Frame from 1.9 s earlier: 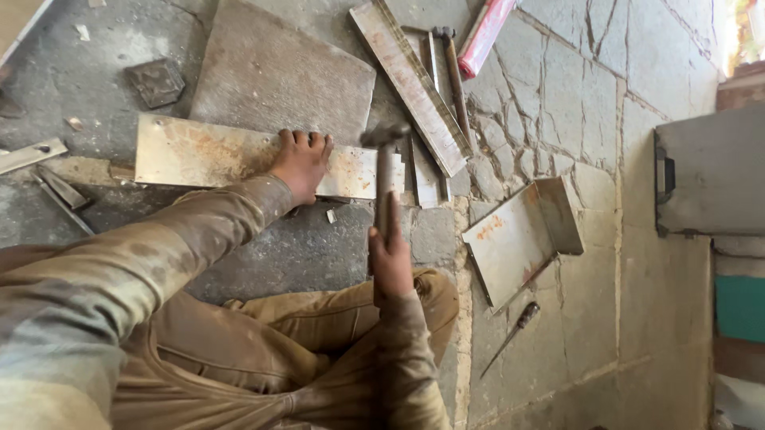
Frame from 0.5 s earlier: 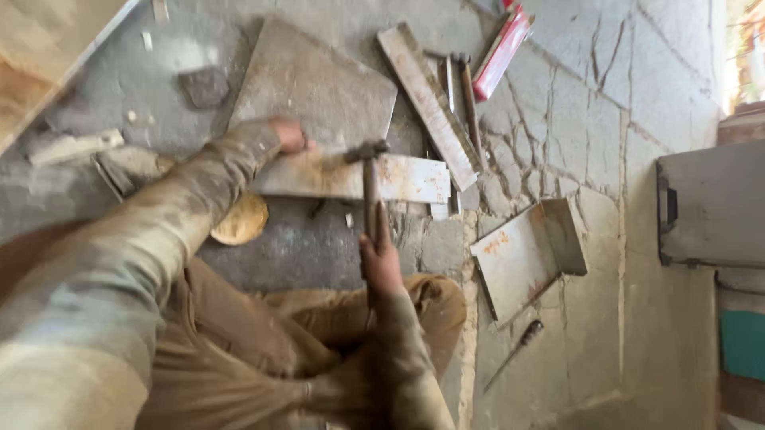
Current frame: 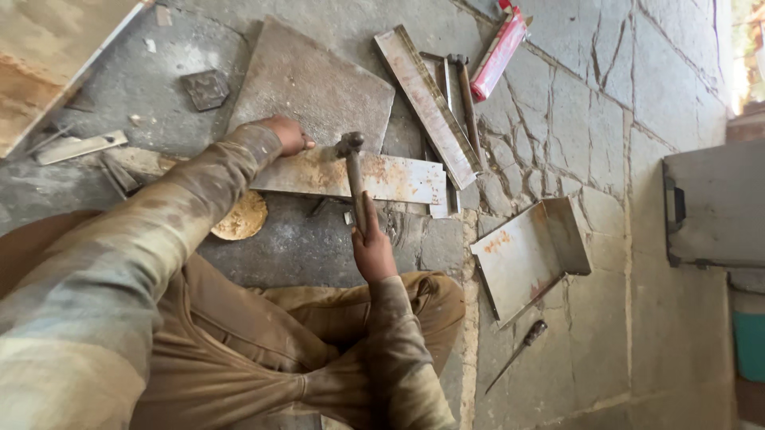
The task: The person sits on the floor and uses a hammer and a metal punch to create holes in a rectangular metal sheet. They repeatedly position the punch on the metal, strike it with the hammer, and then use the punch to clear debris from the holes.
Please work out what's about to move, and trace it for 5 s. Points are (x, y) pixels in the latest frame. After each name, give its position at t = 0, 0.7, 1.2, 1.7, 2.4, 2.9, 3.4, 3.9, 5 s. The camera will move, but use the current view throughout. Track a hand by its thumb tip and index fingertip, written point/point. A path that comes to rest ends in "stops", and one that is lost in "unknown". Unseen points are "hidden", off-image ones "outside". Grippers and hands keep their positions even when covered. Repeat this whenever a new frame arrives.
ball-peen hammer with wooden handle: (356, 191) (400, 197) (369, 190) (371, 189) (370, 272) (365, 294) (347, 292) (353, 294) (356, 285)
narrow rust-speckled metal channel: (323, 173) (405, 178) (420, 175) (417, 183) (506, 108) (467, 87) (461, 86) stops
long metal channel with orange rust band: (57, 57) (57, 57) (57, 57) (57, 57) (57, 57) (57, 57) (57, 57) (62, 6) (241, 115)
left hand: (313, 144)/(306, 142) (326, 170)/(312, 165) (336, 172)/(325, 168) (338, 172)/(321, 169) (457, 142)/(456, 114) (450, 164)/(457, 166) (139, 54)/outside (154, 49)/outside (314, 115)/(308, 110)
right hand: (354, 231)/(369, 194) (388, 243)/(417, 202) (373, 233)/(390, 195) (368, 235)/(385, 198) (364, 298)/(376, 267) (363, 303)/(370, 276) (350, 303)/(347, 283) (379, 193)/(384, 154) (358, 299)/(350, 293)

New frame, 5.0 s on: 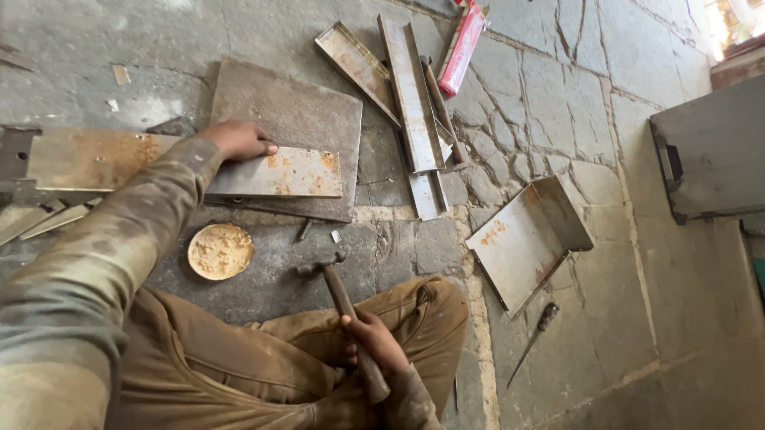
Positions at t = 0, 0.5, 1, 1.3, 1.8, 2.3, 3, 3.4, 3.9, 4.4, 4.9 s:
ball-peen hammer with wooden handle: (343, 305) (383, 209) (370, 194) (351, 201) (353, 203) (317, 200) (318, 196) (346, 174) (332, 180) (306, 196) (375, 167)
long metal channel with orange rust band: (185, 164) (177, 182) (169, 180) (171, 178) (214, 185) (237, 188) (253, 184) (316, 192) (312, 185) (318, 194) (316, 183)
left hand: (275, 149)/(271, 144) (275, 164)/(255, 156) (272, 164)/(253, 156) (275, 165)/(257, 155) (226, 160)/(221, 156) (249, 160)/(227, 152) (190, 152)/(193, 146) (244, 165)/(239, 160) (251, 167)/(237, 157) (255, 183)/(245, 150) (253, 208)/(259, 142)
right hand: (343, 318)/(338, 314) (373, 252)/(398, 215) (367, 237)/(383, 197) (354, 239)/(368, 199) (350, 239)/(367, 196) (331, 236)/(344, 195) (325, 243)/(334, 203) (347, 230)/(366, 197) (337, 228)/(352, 186) (316, 238)/(324, 197) (356, 241)/(363, 221)

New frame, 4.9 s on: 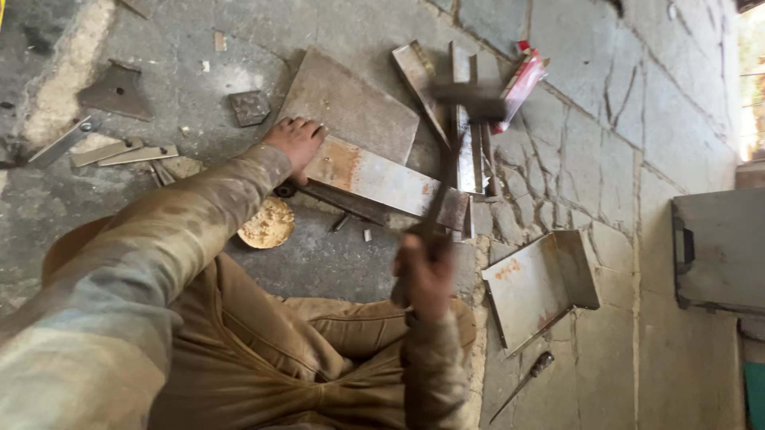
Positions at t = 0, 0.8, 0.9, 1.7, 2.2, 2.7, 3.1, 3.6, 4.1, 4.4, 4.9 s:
ball-peen hammer with wooden handle: (446, 177) (359, 194) (382, 216) (482, 374) (475, 384) stops
long metal channel with orange rust band: (373, 178) (387, 187) (393, 180) (474, 129) (452, 146) stops
small round dish of yellow powder: (265, 222) (265, 222) (265, 222) (265, 222) (265, 222) (265, 222) (253, 218) (213, 138) (63, 117) stops
short dark steel bar: (347, 203) (347, 203) (347, 203) (347, 203) (344, 179) (309, 150) (302, 111) stops
left hand: (302, 186)/(322, 126) (306, 181)/(334, 124) (315, 173)/(350, 129) (423, 167)/(409, 157) (357, 179)/(366, 162) (281, 131)/(293, 123) (254, 225)/(246, 158) (227, 169)/(201, 91) (2, 49)/outside outside outside
right hand: (407, 241)/(416, 224) (357, 244)/(376, 207) (377, 262)/(398, 230) (460, 409)/(477, 389) (431, 393)/(442, 388) (437, 371)/(447, 367) (430, 363)/(437, 357) (413, 331)/(417, 322) (343, 263)/(349, 255) (316, 269)/(320, 257) (287, 302)/(303, 294)

